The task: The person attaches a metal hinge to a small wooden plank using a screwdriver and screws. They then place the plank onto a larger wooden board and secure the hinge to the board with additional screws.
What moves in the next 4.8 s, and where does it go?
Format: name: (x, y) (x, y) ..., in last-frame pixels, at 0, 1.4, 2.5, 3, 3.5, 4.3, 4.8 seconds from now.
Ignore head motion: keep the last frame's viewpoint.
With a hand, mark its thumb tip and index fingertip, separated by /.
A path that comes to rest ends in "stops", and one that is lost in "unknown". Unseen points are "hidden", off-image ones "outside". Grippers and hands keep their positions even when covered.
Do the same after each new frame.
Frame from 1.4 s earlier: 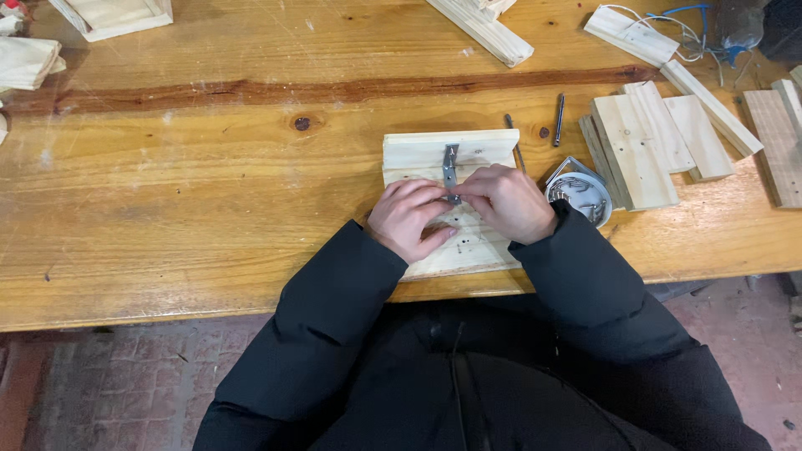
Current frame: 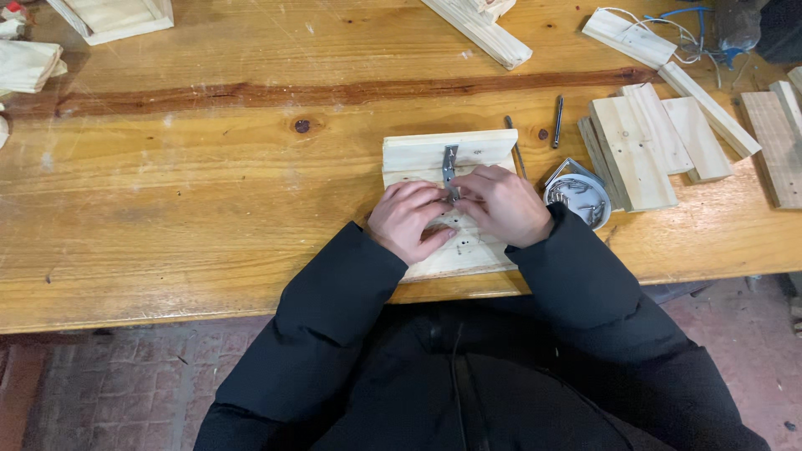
green and black screwdriver: (523, 168) (535, 198) (539, 151) (522, 130) (508, 136) (499, 148) (492, 149)
right hand: (459, 201)/(458, 189) (539, 241)/(552, 221) (545, 147)/(591, 96) (530, 124)/(597, 64) (509, 132)/(563, 73) (523, 140)/(543, 84) (497, 145)/(532, 92)

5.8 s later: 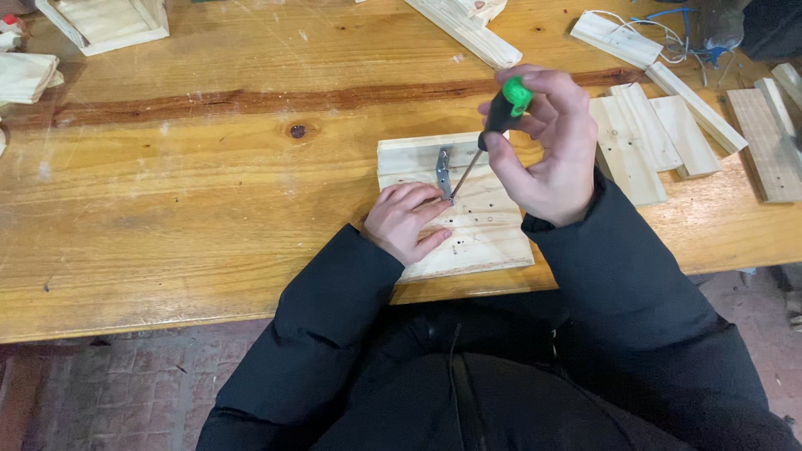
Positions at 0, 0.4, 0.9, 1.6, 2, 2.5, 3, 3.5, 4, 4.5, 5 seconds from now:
green and black screwdriver: (486, 140) (487, 142) (487, 139) (481, 145) (477, 146) (481, 150) (482, 155) (489, 157) (597, 182) (545, 196) (528, 219)
right hand: (489, 132)/(524, 84) (494, 131)/(532, 86) (489, 129)/(525, 86) (481, 135)/(510, 92) (488, 134)/(506, 93) (489, 141)/(511, 100) (486, 152)/(511, 112) (485, 156)/(524, 118) (607, 193)/(685, 187) (546, 217)/(580, 227) (530, 233)/(547, 232)

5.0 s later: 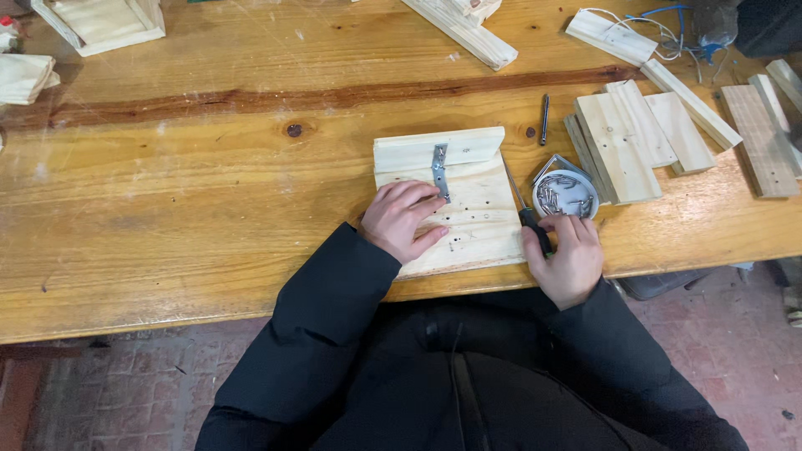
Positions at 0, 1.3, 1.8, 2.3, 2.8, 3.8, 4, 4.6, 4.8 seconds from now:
small metal screw: hidden hidden hidden (574, 197) (515, 186) (441, 170) stops
right hand: (528, 230)/(545, 228) (558, 206)/(559, 194) (566, 205)/(561, 199) (575, 199)/(575, 195) (516, 187)/(515, 186) (443, 172)/(442, 168) stops

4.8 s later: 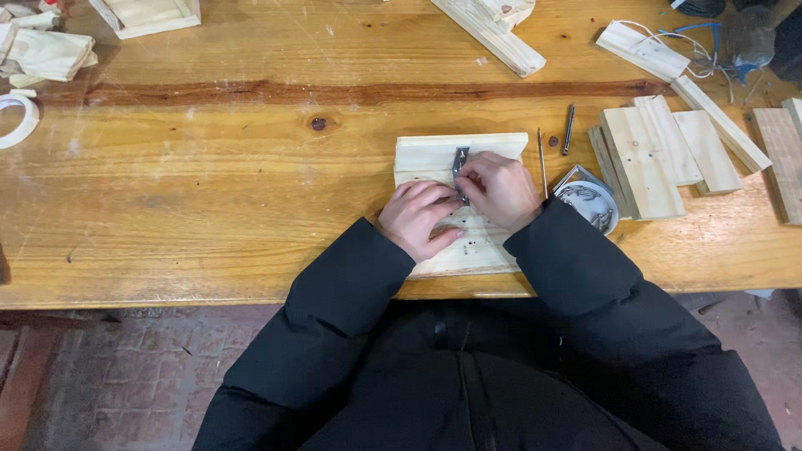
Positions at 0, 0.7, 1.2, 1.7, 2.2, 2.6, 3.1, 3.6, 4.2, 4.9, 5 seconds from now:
green and black screwdriver: (545, 190) (545, 190) (545, 190) (550, 220) (560, 193) (595, 193) (522, 90) (505, 94) (499, 103) (495, 103) (492, 106)
left hand: (461, 233)/(462, 206) (462, 234)/(460, 206) (459, 234)/(459, 206) (459, 233)/(459, 204) (459, 228)/(455, 196) (463, 223)/(457, 189) (465, 213)/(459, 189) (461, 198)/(457, 190) (461, 205)/(459, 189) stops
right hand: (460, 179)/(462, 174) (490, 170)/(490, 167) (566, 242)/(546, 247) (575, 254)/(545, 252) (586, 235)/(558, 218) (597, 183)/(619, 172) (536, 54)/outside (504, 57)/(542, 14) (492, 70)/(529, 23) (491, 82)/(528, 26) (496, 84)/(528, 32)

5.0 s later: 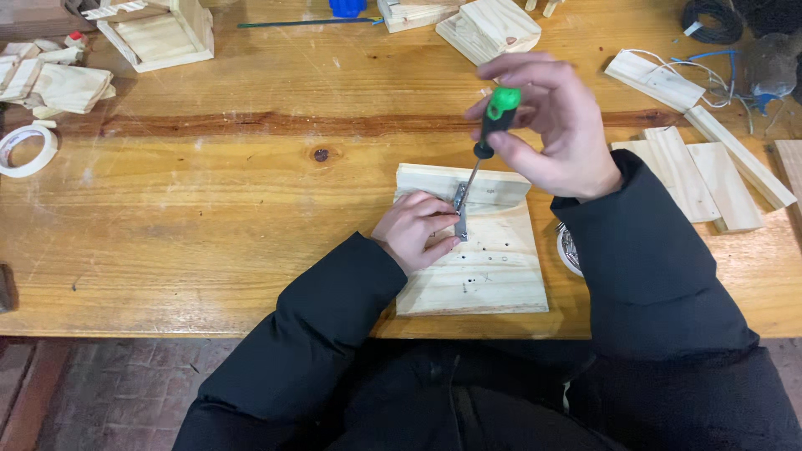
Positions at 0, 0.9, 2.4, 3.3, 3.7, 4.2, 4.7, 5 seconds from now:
left hand: (459, 241)/(459, 221) (438, 234)/(438, 220) (446, 240)/(446, 221) stops
right hand: (483, 133)/(512, 85) (480, 120)/(526, 66) (503, 129)/(516, 71) (479, 122)/(522, 70) (480, 120)/(519, 69) (496, 121)/(525, 70) (487, 132)/(510, 66) (495, 135)/(523, 77)

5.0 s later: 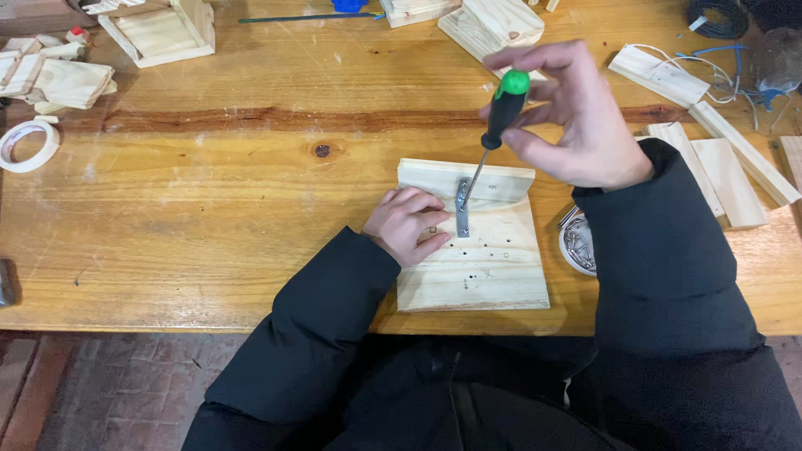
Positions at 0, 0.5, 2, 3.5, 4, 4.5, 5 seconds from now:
green and black screwdriver: (491, 140) (487, 139) (488, 146) (489, 144) (492, 137) (488, 141) (587, 165)
left hand: (448, 236)/(449, 217) (448, 236)/(449, 219) (448, 238)/(449, 218) (447, 236)/(448, 220) (446, 238)/(449, 218) (448, 239)/(448, 219) (459, 322)/(451, 220)
right hand: (497, 132)/(526, 73) (500, 134)/(506, 70) (513, 115)/(503, 79) (501, 123)/(509, 77) (501, 111)/(520, 68) (486, 116)/(515, 75) (607, 141)/(670, 98)

